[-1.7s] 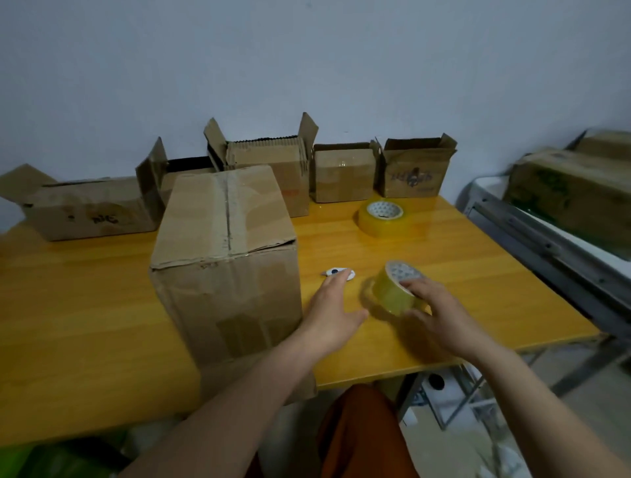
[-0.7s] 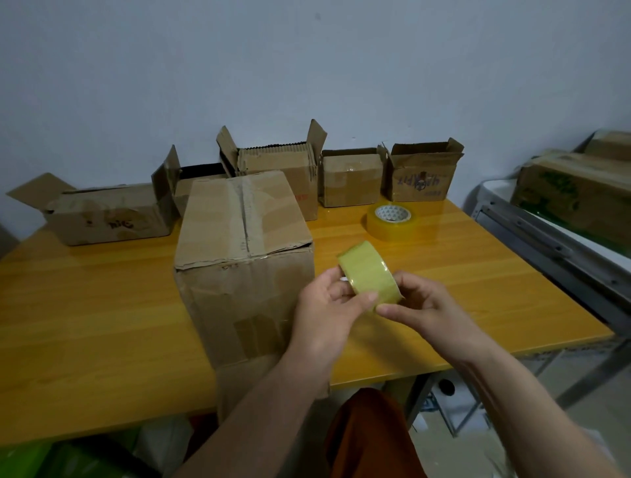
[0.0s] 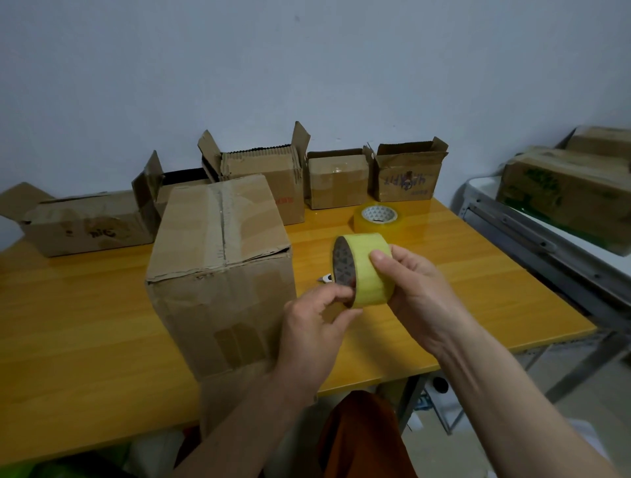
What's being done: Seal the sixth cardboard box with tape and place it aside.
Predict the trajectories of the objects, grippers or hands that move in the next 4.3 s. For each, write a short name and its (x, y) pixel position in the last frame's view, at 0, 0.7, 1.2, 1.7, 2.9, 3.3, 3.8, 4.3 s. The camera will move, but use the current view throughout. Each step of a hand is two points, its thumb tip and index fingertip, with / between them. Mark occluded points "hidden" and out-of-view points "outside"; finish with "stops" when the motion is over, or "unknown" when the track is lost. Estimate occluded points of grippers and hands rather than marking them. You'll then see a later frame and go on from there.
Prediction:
pale yellow tape roll: (362, 270) (353, 267) (351, 284) (341, 289) (304, 266) (301, 277) (318, 259) (302, 280)
left hand: (360, 307)/(358, 293) (351, 309)/(346, 296) (368, 310)/(337, 260) (371, 268)/(346, 221) (211, 255)/(215, 253) (146, 289)/(151, 286) (90, 265)/(83, 272) (120, 280)/(120, 285)
right hand: (367, 254)/(351, 253) (369, 234)/(359, 220) (359, 246)/(358, 248) (361, 249)/(359, 252) (303, 258)/(311, 217) (323, 278)/(309, 233) (351, 252)/(309, 205) (324, 272)/(288, 235)

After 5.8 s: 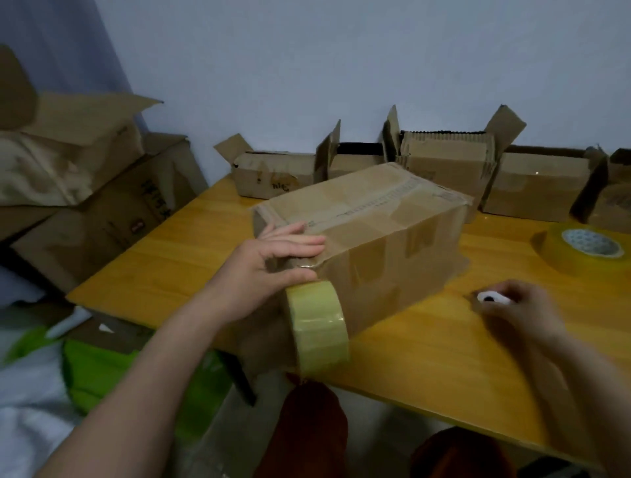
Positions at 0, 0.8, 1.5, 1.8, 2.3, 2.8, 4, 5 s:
large cardboard box with shipping label: (360, 251) (357, 212) (357, 212) (357, 212) (357, 212) (368, 222) (421, 265) (366, 222)
pale yellow tape roll: (317, 328) (328, 288) (322, 296) (314, 301) (302, 305) (216, 225) (335, 242) (343, 333)
small white box cutter: (494, 298) (314, 210) (312, 237) (386, 248) (492, 345) stops
left hand: (319, 275)/(330, 245) (343, 269)/(308, 259) (319, 249)/(317, 248) (319, 253)/(317, 253) (298, 256)/(308, 267) (234, 223)/(227, 210) (358, 252)/(340, 209) (345, 280)/(342, 280)
right hand: (481, 306)/(484, 300) (309, 214)/(303, 206) (314, 242)/(312, 233) (379, 256)/(379, 244) (313, 215)/(313, 194) (341, 246)/(312, 223) (368, 244)/(368, 197) (349, 212)/(364, 192)

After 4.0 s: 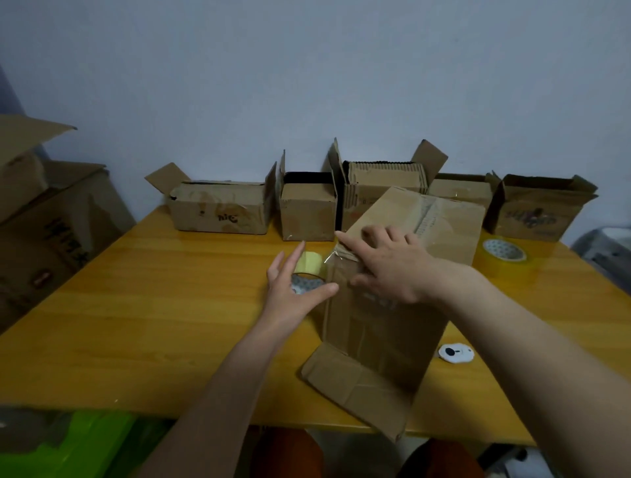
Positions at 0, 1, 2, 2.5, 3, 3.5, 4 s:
large cardboard box with shipping label: (399, 291) (346, 256) (252, 262) (251, 285) (331, 294) (340, 347) (340, 347)
pale yellow tape roll: (308, 275) (353, 377) (273, 358) (236, 394) (253, 378) (312, 384) (373, 374)
left hand: (333, 283)/(308, 241) (345, 320)/(344, 321) (278, 296)/(265, 317) (238, 293)/(240, 344) (256, 299)/(262, 315) (292, 328)/(277, 300) (291, 308)/(279, 304)
right hand: (345, 275)/(337, 228) (328, 246)/(334, 224) (328, 213)/(342, 202) (316, 238)/(319, 228) (343, 283)/(364, 260) (275, 456)/(310, 330) (383, 394)/(391, 338)

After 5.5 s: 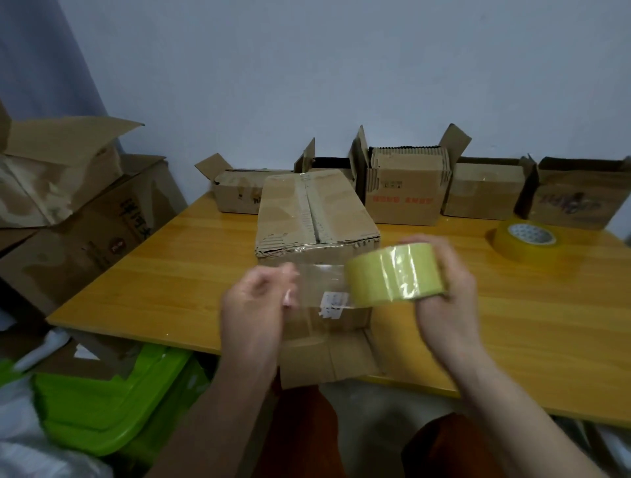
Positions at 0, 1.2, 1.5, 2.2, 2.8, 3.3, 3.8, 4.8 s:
large cardboard box with shipping label: (317, 256) (317, 256) (317, 256) (308, 261) (384, 236) (397, 226) stops
pale yellow tape roll: (394, 275) (396, 269) (383, 284) (320, 346) (316, 270) (320, 264) (336, 287) (325, 288)
small white box cutter: (455, 320) (455, 320) hidden hidden (431, 298) (315, 211) (316, 205) (321, 230)
left hand: (282, 263)/(291, 277) (238, 256)/(205, 241) (213, 272)/(220, 245) (310, 287)/(302, 244) (329, 236)/(345, 208) (338, 252)/(307, 233) (327, 262)/(321, 261) (322, 242)/(325, 252)
right hand: (410, 277)/(400, 248) (418, 267)/(393, 240) (391, 276)/(376, 257) (413, 297)/(413, 286) (425, 309)/(422, 297) (313, 217)/(316, 218) (315, 213)/(315, 209) (336, 237)/(333, 226)

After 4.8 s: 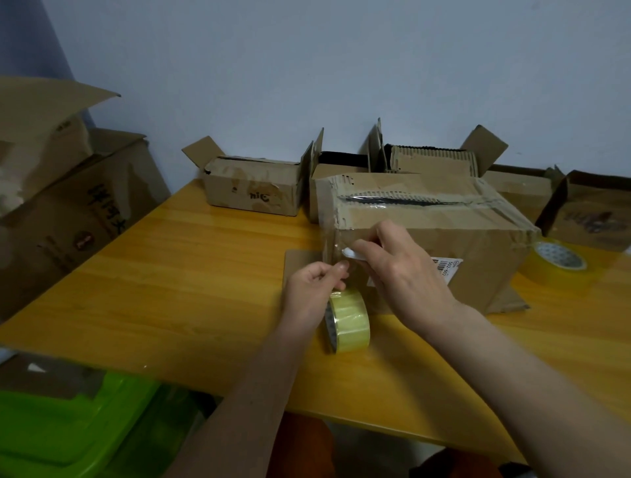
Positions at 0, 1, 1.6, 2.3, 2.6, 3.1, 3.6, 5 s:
large cardboard box with shipping label: (429, 241) (429, 241) (429, 241) (429, 241) (429, 241) (429, 241) (429, 241) (369, 274)
pale yellow tape roll: (347, 321) (477, 363) (582, 380) (590, 386) (587, 373) (562, 365) outside outside
small white box cutter: (352, 254) (608, 358) (627, 377) stops
left hand: (345, 264)/(348, 277) (483, 320)/(494, 309) (583, 345)/(570, 308) (577, 331)/(577, 308) (577, 329)/(567, 323) (593, 315)/(591, 323) outside/(616, 288) (367, 227)/(354, 197)
right hand: (365, 261)/(362, 247) (604, 356)/(619, 359) (587, 322)/(602, 330) (583, 322)/(590, 333) (591, 323)/(593, 333) (576, 366)/(578, 347) outside (398, 226)/(385, 229)

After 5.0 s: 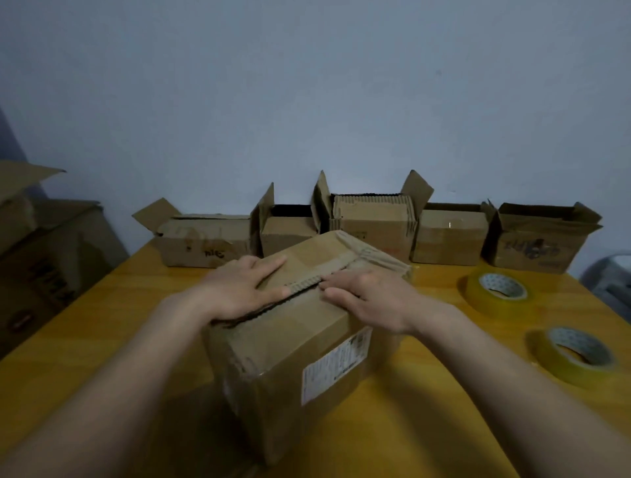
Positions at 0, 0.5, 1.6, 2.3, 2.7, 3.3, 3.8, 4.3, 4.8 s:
large cardboard box with shipping label: (306, 335) (349, 353) (370, 356) (388, 350) stops
left hand: (295, 290)/(288, 257) (337, 305)/(319, 266) (340, 290)/(349, 269) (265, 311)/(330, 296) (294, 331)/(324, 292) (290, 348)/(305, 289) (279, 335)/(289, 299) (332, 382)/(308, 333) (327, 309)/(307, 267)
right hand: (322, 288)/(317, 288) (343, 309)/(336, 299) (349, 311)/(352, 284) (351, 367)/(337, 329) (328, 377)/(311, 313) (308, 364)/(326, 301) (306, 356)/(339, 329) (325, 378)/(334, 311) (322, 371)/(315, 323)

